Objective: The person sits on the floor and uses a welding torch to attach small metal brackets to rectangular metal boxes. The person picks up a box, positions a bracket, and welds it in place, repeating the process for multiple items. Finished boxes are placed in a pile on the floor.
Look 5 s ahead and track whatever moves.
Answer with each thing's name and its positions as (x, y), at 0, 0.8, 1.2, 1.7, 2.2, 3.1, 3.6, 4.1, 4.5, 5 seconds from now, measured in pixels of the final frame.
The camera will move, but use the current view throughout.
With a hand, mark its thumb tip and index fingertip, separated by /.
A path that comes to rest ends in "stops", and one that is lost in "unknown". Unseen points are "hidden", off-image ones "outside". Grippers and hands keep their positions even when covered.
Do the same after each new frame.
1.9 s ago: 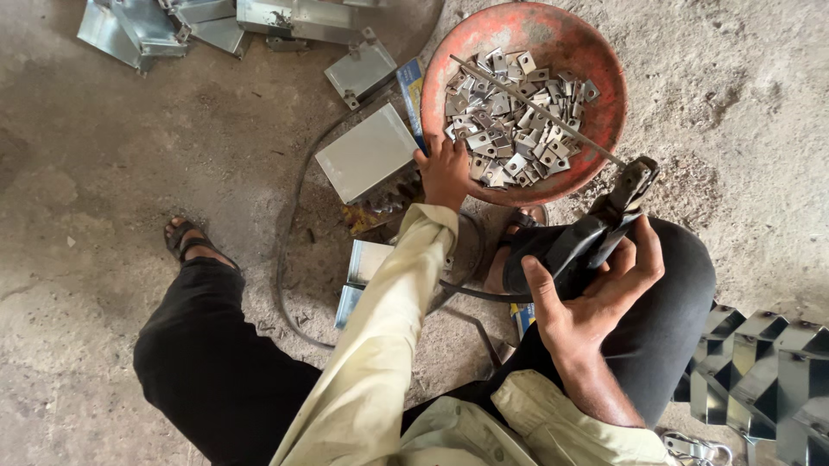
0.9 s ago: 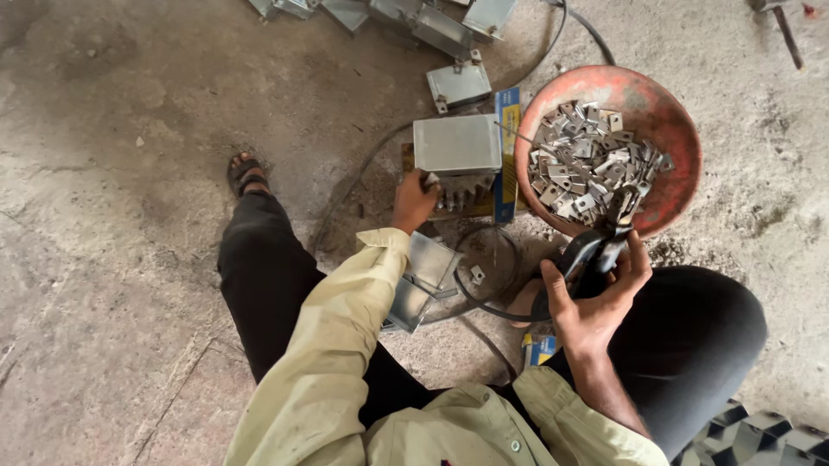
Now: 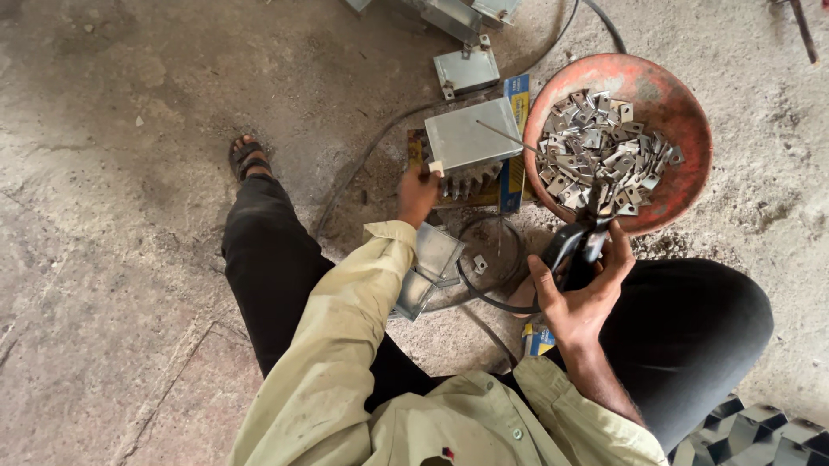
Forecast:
black welding electrode holder with rod: (586, 234) (579, 233) (563, 234) (551, 236) (548, 235) (541, 234) (532, 235) (529, 234) (526, 231) (519, 232)
left hand: (440, 175)/(439, 177) (431, 167)/(432, 174) (432, 162)/(430, 175) (433, 165)/(428, 174) (433, 164)/(435, 172) (428, 162)/(430, 166) (431, 165)/(430, 168) (428, 165)/(427, 167) stops
right hand: (536, 262)/(618, 226) (530, 263)/(607, 225) (519, 267)/(588, 224) (512, 270)/(572, 225) (509, 268)/(569, 225) (501, 266)/(562, 223) (498, 269)/(552, 223) (496, 268)/(549, 222) (495, 266)/(549, 222) (492, 270)/(529, 232)

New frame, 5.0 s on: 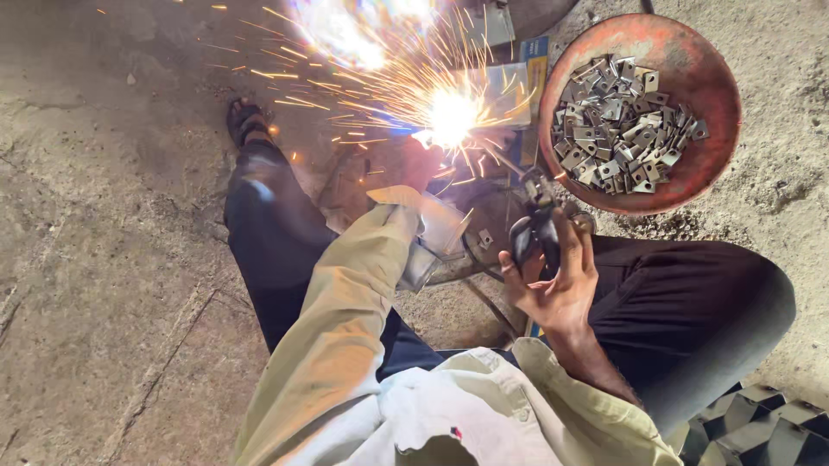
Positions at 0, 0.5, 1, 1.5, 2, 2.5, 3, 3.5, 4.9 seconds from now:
black welding electrode holder with rod: (538, 217) (530, 220) (612, 213) (640, 216) (632, 219) (576, 226) (564, 215) (563, 210) (674, 208)
rectangular metal box: (487, 97) (487, 97) (487, 97) (475, 120) (460, 94) (437, 112) (434, 103) (436, 103) (492, 90)
small metal bracket with hole: hidden hidden (449, 130) (453, 164) (505, 127) (485, 125) hidden hidden (542, 69)
left hand: (437, 143)/(429, 139) (437, 142)/(433, 130) (440, 130)/(438, 133) (422, 84)/(419, 86) (435, 131)/(435, 123) (425, 140)/(425, 136) (427, 139)/(424, 133) (427, 138)/(426, 136) (491, 133)/(490, 134)
right hand: (505, 256)/(549, 218) (504, 260)/(551, 212) (554, 242)/(647, 210) (578, 237)/(671, 214) (575, 247)/(670, 208) (542, 263)/(606, 210) (535, 251)/(596, 198) (535, 247)/(591, 193) (607, 234)/(712, 209)

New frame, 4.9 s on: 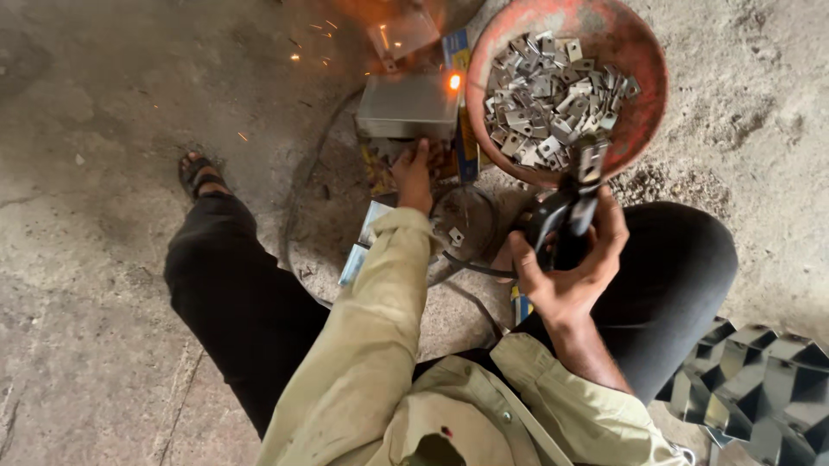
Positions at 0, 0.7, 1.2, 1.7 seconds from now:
black welding electrode holder with rod: (573, 203) (684, 186) (673, 193) (676, 186)
rectangular metal box: (408, 106) (433, 93) stops
small metal bracket with hole: (453, 73) (464, 55) stops
left hand: (426, 144)/(426, 144) (521, 143)/(527, 130) (492, 163)/(488, 150) (539, 156)/(534, 141)
right hand: (519, 240)/(606, 197) (598, 215)/(721, 199) (591, 223)/(714, 202) (598, 211)/(715, 196)

